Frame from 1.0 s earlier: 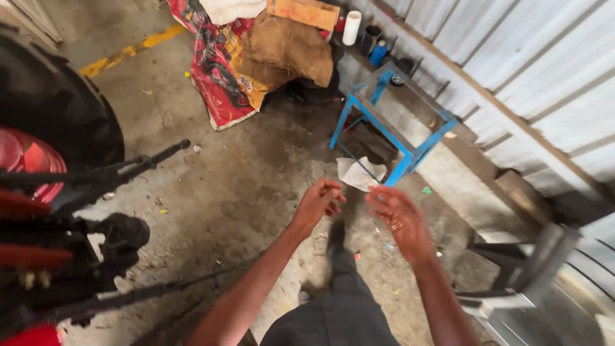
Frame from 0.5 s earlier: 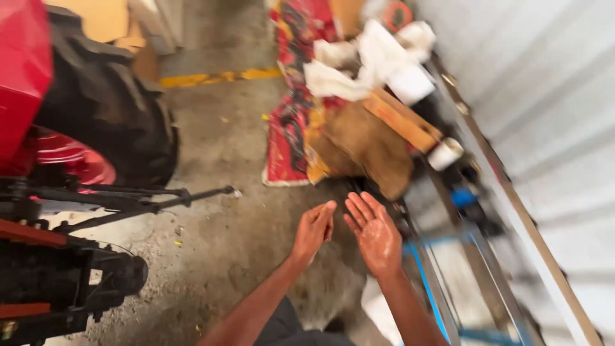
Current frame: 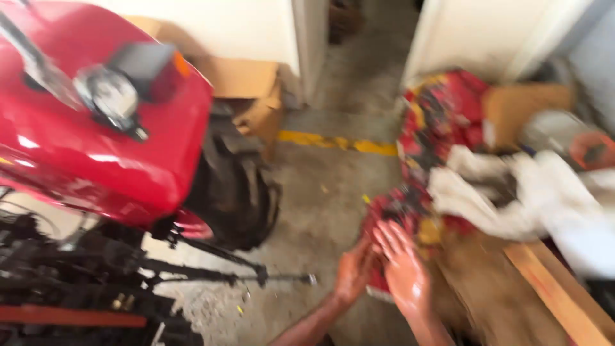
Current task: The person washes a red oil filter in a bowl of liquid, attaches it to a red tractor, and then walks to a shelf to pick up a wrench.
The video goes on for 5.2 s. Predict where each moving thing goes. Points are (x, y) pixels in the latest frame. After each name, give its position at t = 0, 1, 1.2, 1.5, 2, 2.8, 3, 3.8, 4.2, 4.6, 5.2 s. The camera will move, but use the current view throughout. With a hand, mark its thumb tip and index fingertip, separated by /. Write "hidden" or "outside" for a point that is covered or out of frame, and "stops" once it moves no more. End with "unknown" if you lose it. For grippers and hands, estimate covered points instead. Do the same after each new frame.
left hand: (378, 250)/(376, 251) (376, 15)/(378, 21) outside outside outside outside outside outside outside outside outside
right hand: (413, 249)/(392, 227) outside outside outside outside outside outside outside outside outside outside

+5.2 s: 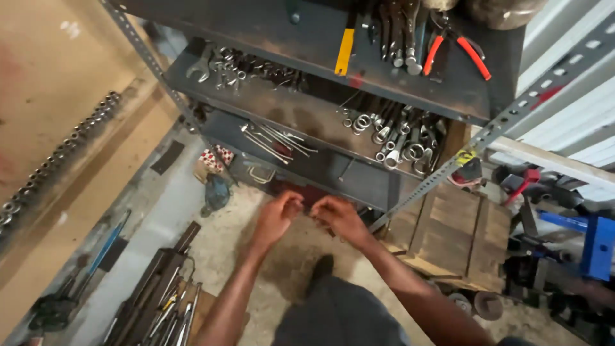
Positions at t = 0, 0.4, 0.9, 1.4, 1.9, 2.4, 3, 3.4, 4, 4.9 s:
silver ring wrench: hidden hidden hidden hidden hidden hidden hidden hidden (302, 137) (244, 115)
left hand: (297, 201)/(300, 197) (305, 171)/(305, 167) (319, 170)/(316, 174) (335, 147)/(337, 142) (339, 151)/(344, 143) (342, 150)/(344, 144) (341, 150)/(343, 145) (341, 149)/(342, 144) (294, 137)/(303, 139) (226, 118)/(222, 115)
right hand: (319, 210)/(317, 211) (340, 192)/(337, 192) (362, 168)/(363, 175) (360, 161)/(364, 153) (360, 162)/(365, 146) (407, 116)/(413, 113) (424, 89)/(425, 88) (425, 81)/(423, 78) (316, 156)/(314, 139) (259, 123)/(261, 114)

